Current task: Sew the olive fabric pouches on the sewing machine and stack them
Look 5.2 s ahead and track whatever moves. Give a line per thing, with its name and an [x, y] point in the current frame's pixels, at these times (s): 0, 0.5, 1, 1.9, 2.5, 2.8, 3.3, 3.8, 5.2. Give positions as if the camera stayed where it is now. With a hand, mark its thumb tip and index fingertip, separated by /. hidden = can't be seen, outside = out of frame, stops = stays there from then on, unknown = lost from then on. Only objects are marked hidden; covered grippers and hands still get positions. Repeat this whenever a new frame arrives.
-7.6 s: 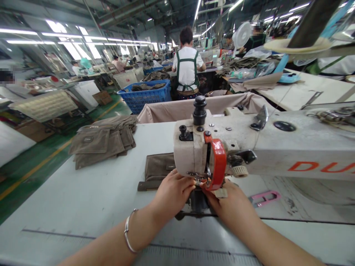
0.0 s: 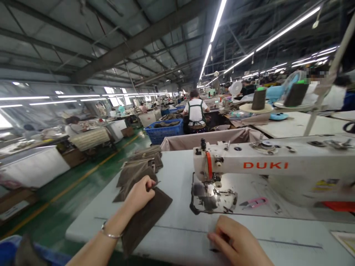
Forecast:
olive fabric pouch: [145, 214] [160, 226] [190, 244] [197, 251] [179, 197] [182, 198] [182, 195] stops
left hand: [151, 191]/[151, 188] [172, 219]/[175, 212] [190, 224]/[192, 220] [189, 224]/[187, 232] [199, 183]/[198, 180] [204, 196]/[208, 192] [204, 198]/[209, 192] [204, 199]/[209, 194] [207, 211]/[216, 207]
right hand: [211, 231]/[221, 241] [198, 240]/[193, 231] [207, 238]/[209, 242] [212, 241]/[218, 248] [203, 203]/[199, 204] [212, 209]/[206, 205] [213, 208]/[205, 205] [211, 210]/[204, 207] [219, 217]/[212, 219]

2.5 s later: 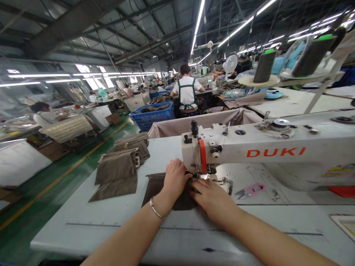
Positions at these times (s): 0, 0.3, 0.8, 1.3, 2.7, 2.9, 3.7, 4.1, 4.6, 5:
olive fabric pouch: [169, 192] [171, 193] [172, 191] [172, 192] [173, 191] [172, 187] [173, 180] [172, 179] stops
left hand: [191, 175]/[190, 170] [197, 188]/[201, 184] [196, 191]/[202, 184] [196, 192]/[202, 186] [199, 205]/[209, 200] [200, 202]/[208, 196] [194, 198]/[204, 190] [196, 187]/[200, 187] stops
right hand: [196, 198]/[191, 198] [206, 202]/[198, 199] [207, 203]/[197, 200] [204, 205]/[197, 202] [213, 213]/[206, 216] [212, 210]/[204, 212] [261, 203]/[246, 196] [213, 191]/[208, 189] [211, 190]/[204, 190] [212, 190]/[205, 192]

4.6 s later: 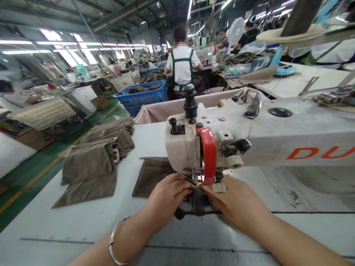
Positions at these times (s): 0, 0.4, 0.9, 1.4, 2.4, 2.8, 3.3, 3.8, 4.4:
left hand: [189, 189]/[196, 188] [189, 189]/[196, 188] [190, 190]/[196, 188] [190, 190]/[196, 189] [190, 191]/[196, 190] [190, 191]/[197, 190] [190, 197]/[192, 197] [197, 204]/[203, 198] [194, 196]/[202, 194]
right hand: [211, 192]/[201, 191] [211, 192]/[202, 193] [210, 194]/[197, 188] [212, 193]/[198, 190] [213, 190]/[200, 189] [211, 191]/[198, 188] [226, 204]/[219, 194] [210, 217]/[198, 213] [211, 211]/[201, 208]

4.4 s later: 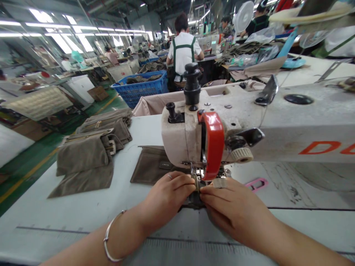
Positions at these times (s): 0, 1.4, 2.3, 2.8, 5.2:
olive fabric pouch: [160, 167] [157, 155] [177, 214] [173, 216] [175, 189]
left hand: [192, 190]/[200, 188] [187, 173]/[193, 173] [174, 193]/[175, 177] unknown
right hand: [209, 205]/[199, 202] [208, 193]/[197, 182] [211, 197]/[199, 190] [200, 216]/[202, 211] [211, 235]/[199, 227]

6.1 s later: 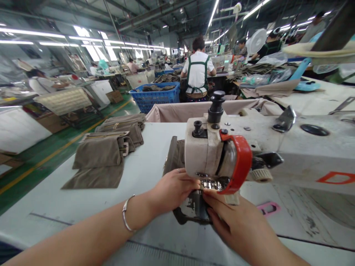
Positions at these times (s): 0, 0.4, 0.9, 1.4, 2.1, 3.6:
olive fabric pouch: [176, 161] [174, 156] [171, 158] [175, 216] [170, 198] [166, 174]
left hand: [195, 187]/[203, 189] [193, 182]/[200, 184] [191, 183]/[198, 184] [203, 237]/[206, 215] [196, 237]/[209, 221] [201, 195]/[204, 197]
right hand: [214, 209]/[203, 198] [214, 208]/[203, 203] [211, 208]/[204, 207] [217, 213]/[207, 209] [223, 217]/[205, 208] [215, 203]/[206, 201]

